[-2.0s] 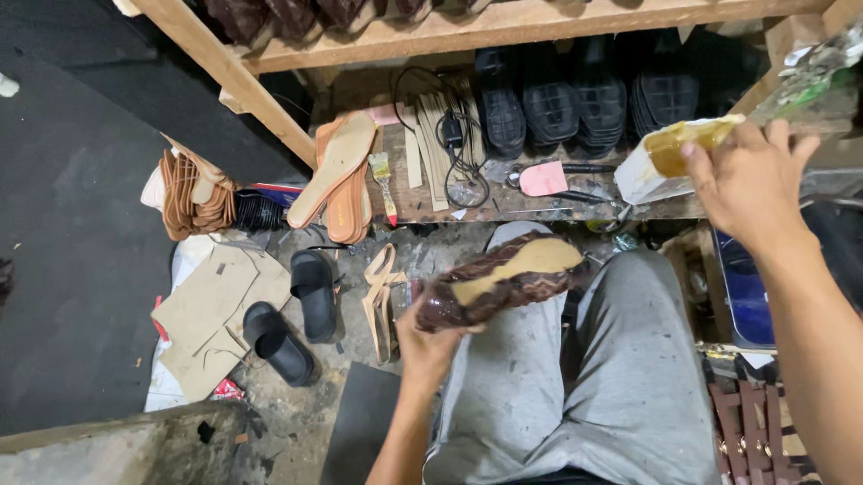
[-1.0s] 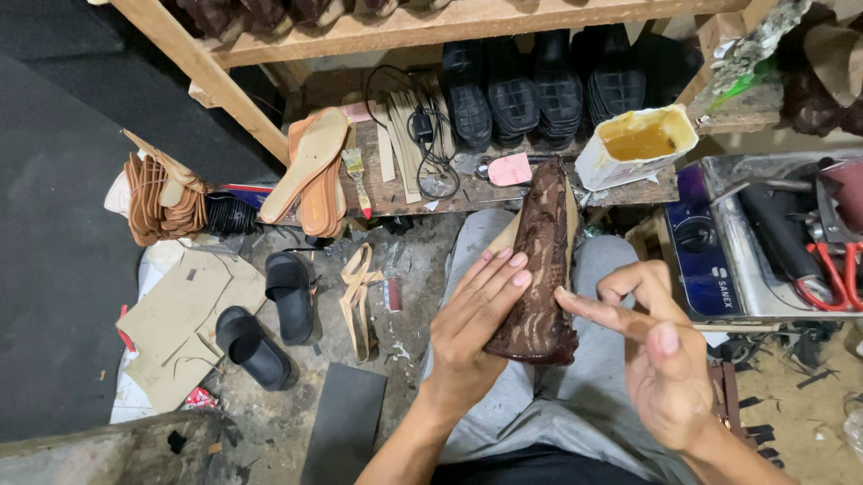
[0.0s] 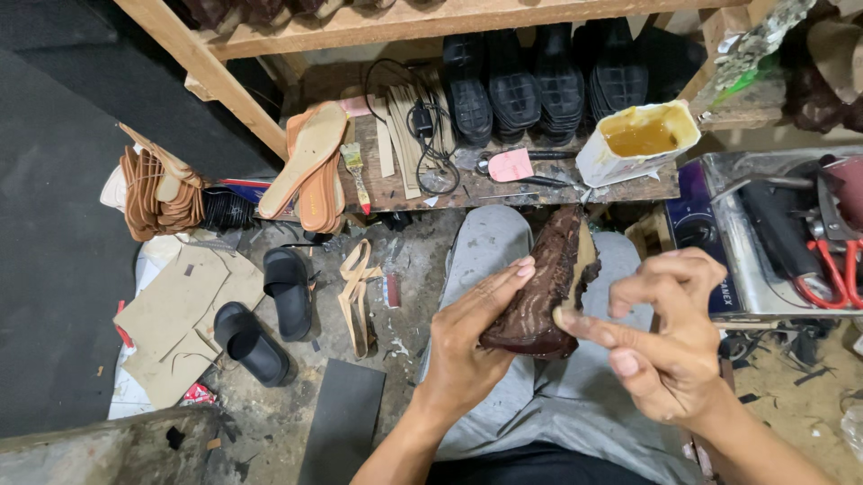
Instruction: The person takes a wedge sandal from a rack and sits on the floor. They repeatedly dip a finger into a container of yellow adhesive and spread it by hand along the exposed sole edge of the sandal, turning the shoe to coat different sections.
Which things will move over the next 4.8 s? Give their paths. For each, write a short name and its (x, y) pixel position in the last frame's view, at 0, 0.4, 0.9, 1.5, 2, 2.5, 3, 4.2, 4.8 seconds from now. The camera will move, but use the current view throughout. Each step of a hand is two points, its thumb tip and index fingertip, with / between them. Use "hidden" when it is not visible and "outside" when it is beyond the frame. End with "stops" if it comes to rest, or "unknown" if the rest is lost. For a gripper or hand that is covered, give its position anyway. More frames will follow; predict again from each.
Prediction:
brown wedge sandal with tan sole: (546, 286) (512, 277) (485, 295) (501, 298) (498, 299) (497, 299) (498, 299) (527, 283) (581, 266)
left hand: (522, 324)/(528, 265) (489, 318)/(468, 266) (455, 346)/(439, 295) (471, 356)/(449, 308) (477, 354)/(448, 309) (476, 355)/(448, 308) (482, 353)/(453, 307) (477, 349)/(466, 314) (546, 313)/(577, 291)
right hand: (615, 347)/(575, 309) (703, 255)/(622, 246) (554, 297)/(522, 263) (687, 159)/(664, 138) (709, 159)/(691, 130) (679, 190)/(656, 181) (568, 306)/(525, 275) (612, 272)/(597, 234) (682, 233)/(661, 172)

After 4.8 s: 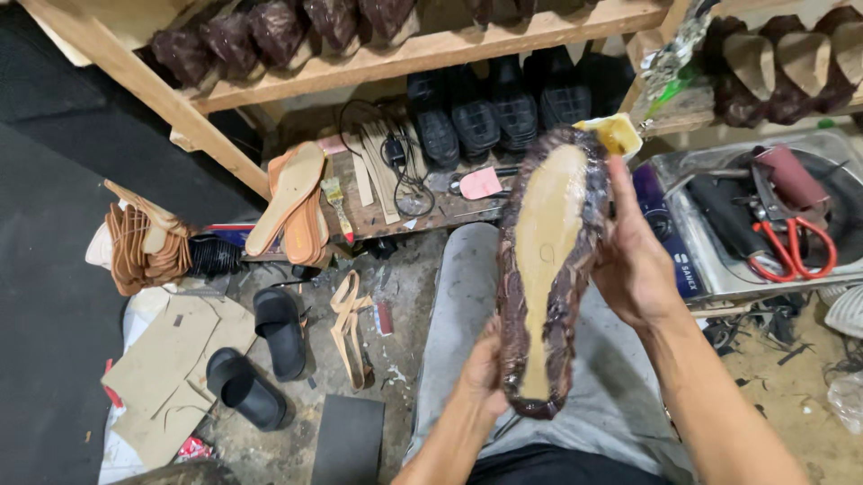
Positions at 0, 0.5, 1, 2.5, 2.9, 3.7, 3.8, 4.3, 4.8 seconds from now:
brown wedge sandal with tan sole: (549, 269) (569, 215) (675, 218) hidden hidden hidden hidden hidden hidden
brown wedge sandal with tan sole: (746, 78) (746, 78) (746, 78) (746, 78) (746, 78) (788, 183) (762, 217) (614, 393) (482, 364)
left hand: (521, 317)/(549, 293) (578, 288)/(534, 206) (660, 300)/(623, 206) unknown
right hand: (629, 228)/(608, 178) (612, 356)/(674, 258) (700, 329)/(742, 241) unknown

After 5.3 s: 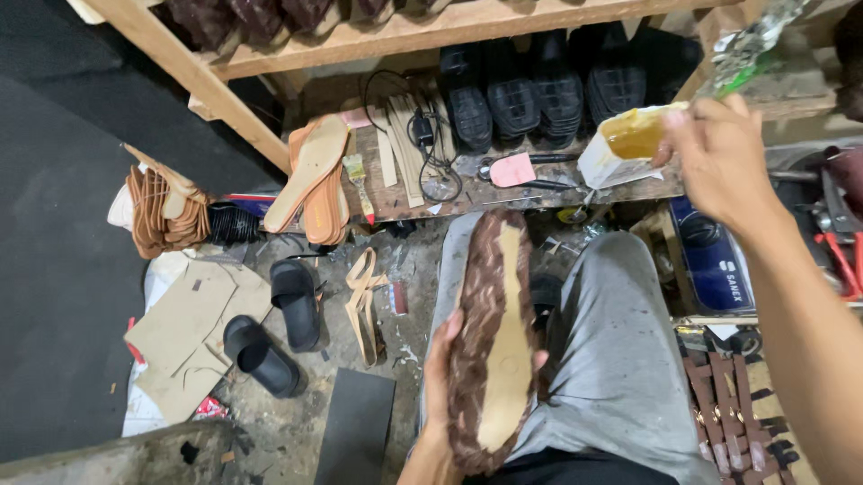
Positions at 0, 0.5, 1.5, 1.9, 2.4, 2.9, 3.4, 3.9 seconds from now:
brown wedge sandal with tan sole: (492, 339) (525, 298) (538, 312) (539, 314) (537, 314) (531, 312) (532, 313) (543, 322)
left hand: (452, 316)/(509, 306) (483, 287)/(546, 286) (499, 287)/(553, 287) (502, 287)/(555, 292) (501, 291)/(539, 284) (505, 293)/(522, 273) (504, 298)/(515, 270) (504, 291)/(561, 286)
right hand: (670, 126)/(661, 151) (632, 389)/(567, 311) (594, 408)/(554, 340) (596, 415)/(552, 361) (598, 391)/(555, 351) (599, 371)/(557, 335) (598, 344)/(561, 312) (664, 338)/(619, 303)

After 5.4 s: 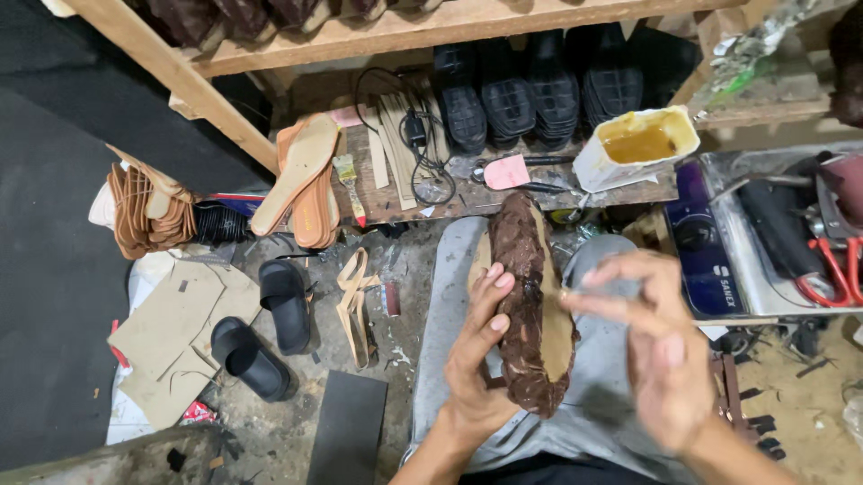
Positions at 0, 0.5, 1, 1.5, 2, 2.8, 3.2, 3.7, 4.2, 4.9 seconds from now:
brown wedge sandal with tan sole: (529, 303) (543, 317) (539, 321) (533, 322) (530, 319) (436, 320) (534, 302) (540, 311) (541, 318) (541, 323)
left hand: (564, 371)/(503, 319) (577, 390)/(524, 334) (576, 398)/(527, 336) (572, 394)/(521, 327) (563, 384)/(509, 319) (482, 361)/(393, 317) (567, 359)/(509, 305) (570, 378)/(529, 317) (568, 384)/(533, 316) (573, 390)/(536, 314)
right hand: (677, 329)/(573, 295) (620, 390)/(564, 318) (627, 389)/(570, 329) (624, 407)/(566, 351) (588, 380)/(550, 328) (639, 131)/(664, 144) (683, 354)/(582, 310) (629, 380)/(574, 317) (650, 384)/(581, 328) (642, 409)/(580, 348)

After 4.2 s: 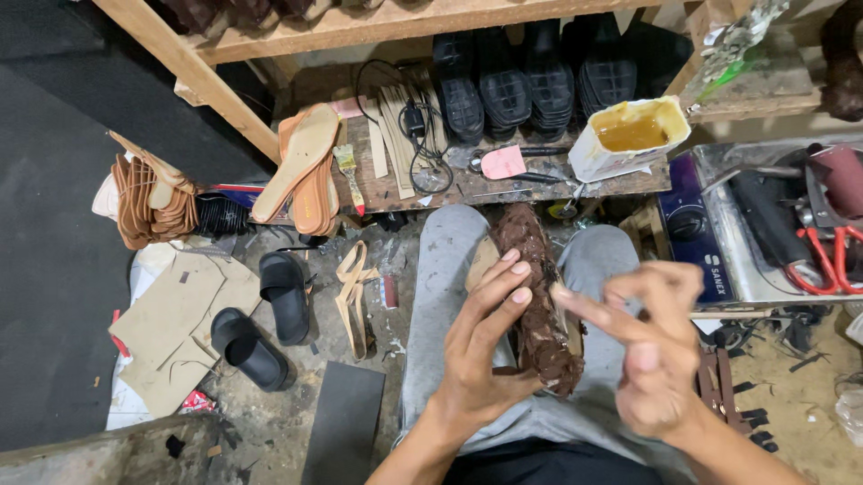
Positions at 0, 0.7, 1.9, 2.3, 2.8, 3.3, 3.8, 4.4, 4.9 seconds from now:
brown wedge sandal with tan sole: (535, 299) (535, 304) (550, 321) (553, 337) (557, 345) (554, 340) (544, 323) (532, 305) (530, 306)
left hand: (561, 365)/(526, 293) (565, 370)/(529, 293) (575, 389)/(534, 295) (581, 394)/(535, 296) (579, 404)/(542, 297) (578, 395)/(537, 298) (574, 392)/(537, 296) (568, 380)/(537, 303) (562, 375)/(535, 315)
right hand: (638, 357)/(573, 307) (630, 380)/(572, 326) (614, 384)/(564, 332) (604, 380)/(567, 328) (610, 389)/(573, 345) (614, 389)/(579, 342) (624, 386)/(577, 345) (620, 382)/(579, 342) (631, 379)/(582, 344)

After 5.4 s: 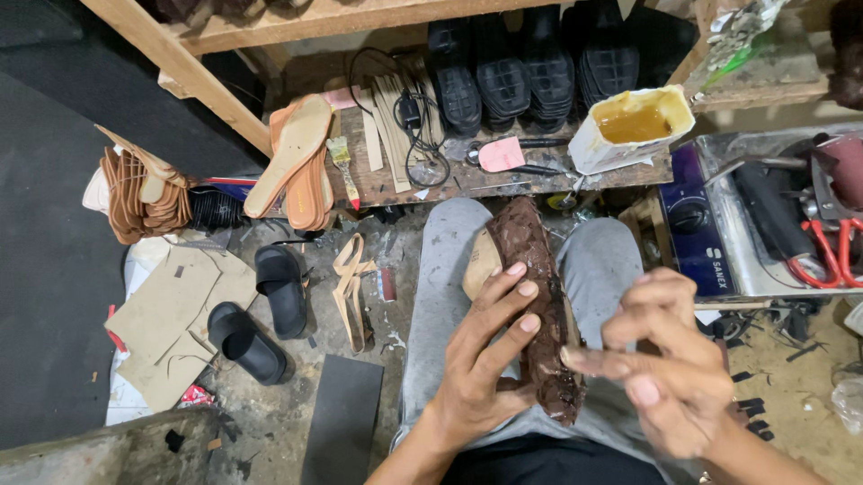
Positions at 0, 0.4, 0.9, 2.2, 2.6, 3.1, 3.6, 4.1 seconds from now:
brown wedge sandal with tan sole: (533, 304) (533, 309) (530, 306) (549, 336) (549, 342) (548, 356) (542, 358) (536, 361)
left hand: (555, 369)/(536, 317) (564, 375)/(521, 309) (550, 356)/(496, 267) (560, 386)/(518, 285) (554, 386)/(522, 286) (545, 386)/(519, 287) (532, 375)/(524, 273) (520, 365)/(528, 274)
right hand: (626, 360)/(575, 332) (618, 255)/(585, 251) (628, 118)/(665, 124) (610, 351)/(559, 286) (603, 350)/(554, 293) (593, 334)/(559, 283) (593, 340)/(557, 282) (579, 351)/(553, 298)

